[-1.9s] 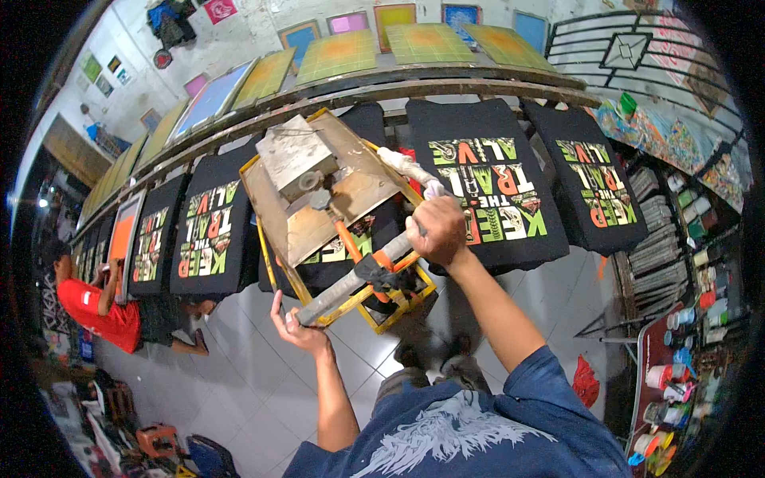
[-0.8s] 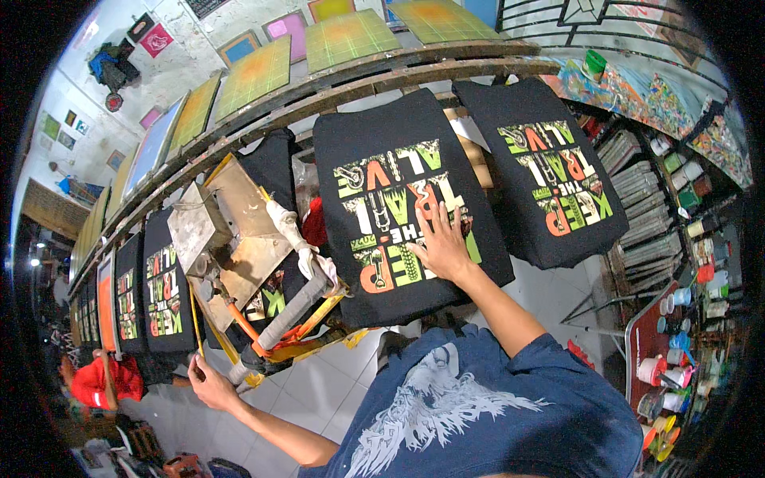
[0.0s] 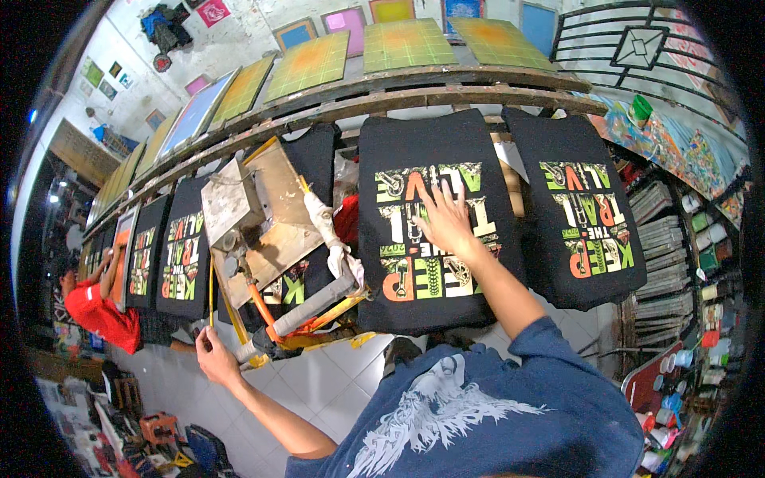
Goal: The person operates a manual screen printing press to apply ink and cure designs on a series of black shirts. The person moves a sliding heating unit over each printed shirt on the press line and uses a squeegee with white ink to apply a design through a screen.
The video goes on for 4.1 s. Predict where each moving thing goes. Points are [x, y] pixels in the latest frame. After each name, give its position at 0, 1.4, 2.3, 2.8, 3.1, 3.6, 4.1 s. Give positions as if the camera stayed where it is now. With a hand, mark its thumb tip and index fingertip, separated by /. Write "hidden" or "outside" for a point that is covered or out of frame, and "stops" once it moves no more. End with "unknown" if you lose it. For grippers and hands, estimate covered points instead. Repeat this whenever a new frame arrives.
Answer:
yellow-framed metal heating unit: [258, 239] [265, 247] [267, 245] [255, 248] [249, 269] [287, 331] [339, 365]
left hand: [207, 328]/[206, 329] [208, 327]/[209, 328] [209, 326]/[210, 328] [215, 324]/[219, 327] [233, 323]/[233, 326] [252, 378]/[250, 378] [289, 395]/[282, 398]
right hand: [417, 218]/[425, 187] [404, 313]/[409, 281] [420, 284]/[406, 272] [269, 359]/[285, 315] [278, 304]/[314, 303] [316, 411]/[346, 417] [356, 442]/[379, 456]

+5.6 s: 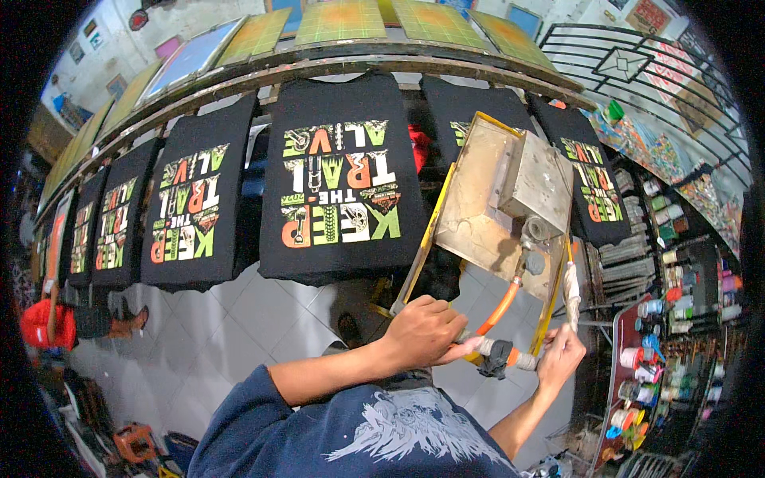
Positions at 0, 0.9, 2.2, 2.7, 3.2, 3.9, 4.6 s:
yellow-framed metal heating unit: [512, 229] [508, 229] [510, 230] [513, 236] [477, 272] [404, 253] [394, 239]
left hand: [473, 344]/[453, 328] [477, 347]/[457, 332] [479, 343]/[454, 329] [477, 310]/[448, 304] [440, 367]/[394, 339] [358, 372]/[318, 366] [299, 340]/[291, 353]
right hand: [562, 322]/[550, 338] [574, 314]/[563, 333] [597, 328]/[573, 339] [560, 309]/[551, 323] [506, 342]/[508, 352] [440, 330]/[448, 338] [417, 346]/[436, 354]

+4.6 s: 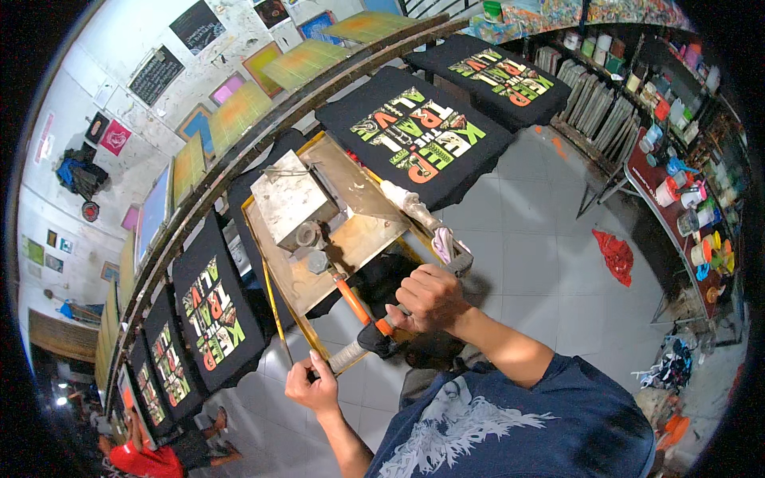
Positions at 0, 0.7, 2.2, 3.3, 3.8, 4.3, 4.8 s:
yellow-framed metal heating unit: [325, 239] [315, 247] [313, 282] hidden hidden [288, 317] [329, 268]
right hand: [390, 305]/[416, 303] [389, 301]/[411, 298] [458, 381]/[458, 370] [373, 285]/[374, 283] [371, 286]/[372, 284] [386, 291]/[383, 275] [524, 247]/[529, 233]

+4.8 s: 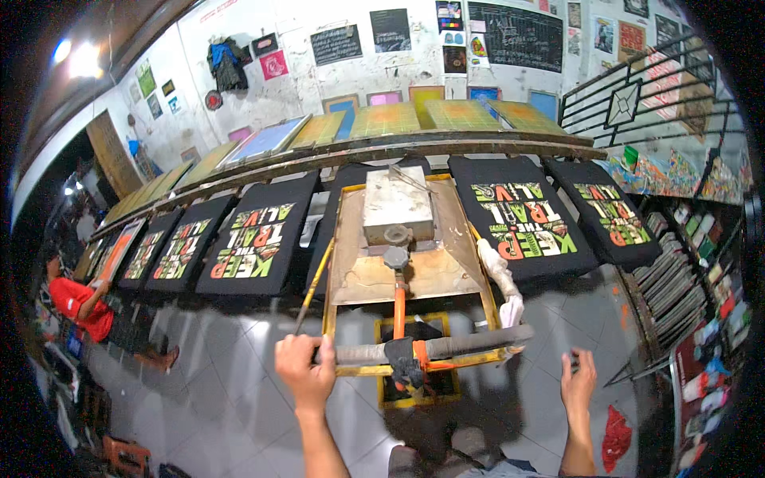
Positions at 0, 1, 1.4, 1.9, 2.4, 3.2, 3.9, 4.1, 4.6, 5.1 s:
yellow-framed metal heating unit: [400, 251] [348, 282] [331, 272] [326, 264] [322, 264] [340, 260] [323, 264] [320, 263] [324, 262] [318, 268]
left hand: [327, 338]/[321, 349] [316, 410]/[311, 433] [248, 386]/[243, 405] [246, 353]/[237, 369] [249, 346]/[242, 363] [235, 350]/[230, 368] [243, 343]/[237, 362] [245, 344]/[239, 362] [245, 345]/[240, 364] [249, 358]/[241, 376]
right hand: [559, 361]/[569, 352] [434, 345]/[465, 335] [377, 359]/[412, 355] [373, 362]/[404, 373] [379, 353]/[406, 368] [363, 369]/[393, 377] [374, 357]/[400, 369] [375, 356]/[401, 369] [379, 358]/[401, 372] [387, 355]/[406, 365]

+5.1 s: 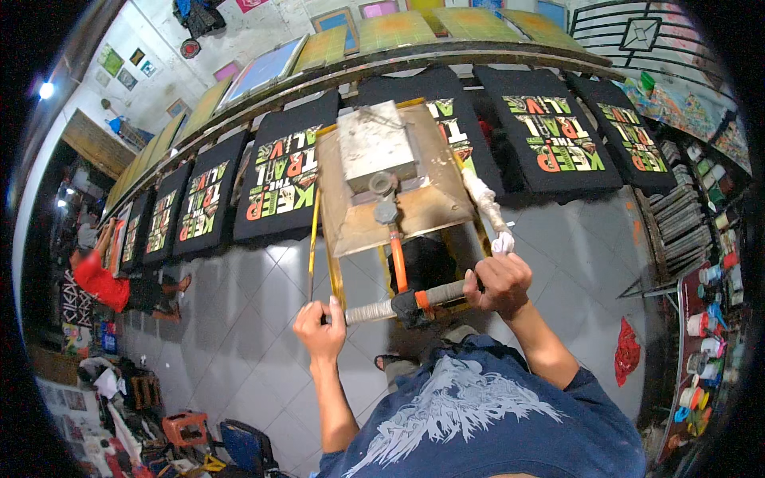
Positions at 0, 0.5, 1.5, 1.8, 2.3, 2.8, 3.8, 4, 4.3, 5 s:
yellow-framed metal heating unit: [390, 198] [333, 211] [268, 178] [264, 175] [255, 177] [250, 174] [245, 168] [239, 173] [234, 173] [226, 174]
left hand: [330, 300]/[326, 321] [320, 332]/[322, 353] [208, 251]/[203, 265] [212, 245]/[207, 258] [220, 237]/[216, 251] [205, 231]/[201, 242] [190, 211]/[197, 224] [191, 202]/[196, 215] [193, 196]/[197, 208] [195, 188]/[198, 199]
right hand: [467, 272]/[484, 280] [430, 245]/[446, 243] [271, 244]/[287, 251] [276, 232]/[289, 241] [295, 216]/[303, 226] [254, 248]/[268, 252] [233, 256]/[259, 263] [224, 262]/[247, 268] [225, 261]/[242, 268] [215, 256]/[227, 266]

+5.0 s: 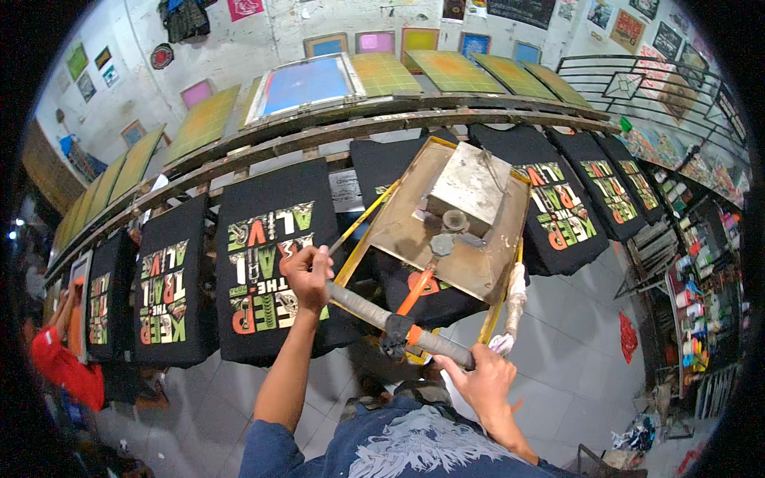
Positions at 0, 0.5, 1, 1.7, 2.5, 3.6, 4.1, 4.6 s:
yellow-framed metal heating unit: [447, 229] [438, 238] [438, 255] [450, 248] [458, 250] [454, 247] [421, 245] [413, 227]
left hand: [320, 246]/[325, 266] [323, 247]/[333, 265] [311, 264]/[321, 280] [292, 254]/[307, 271] [292, 254]/[308, 268] [291, 257]/[304, 275] [264, 321]/[281, 339] [250, 305]/[269, 325]
right hand: [437, 360]/[473, 366] [443, 353]/[478, 361] [426, 382]/[459, 386] [417, 372]/[442, 367] [416, 372]/[442, 365] [417, 373]/[441, 369] [441, 370]/[455, 383] [434, 330]/[455, 346]

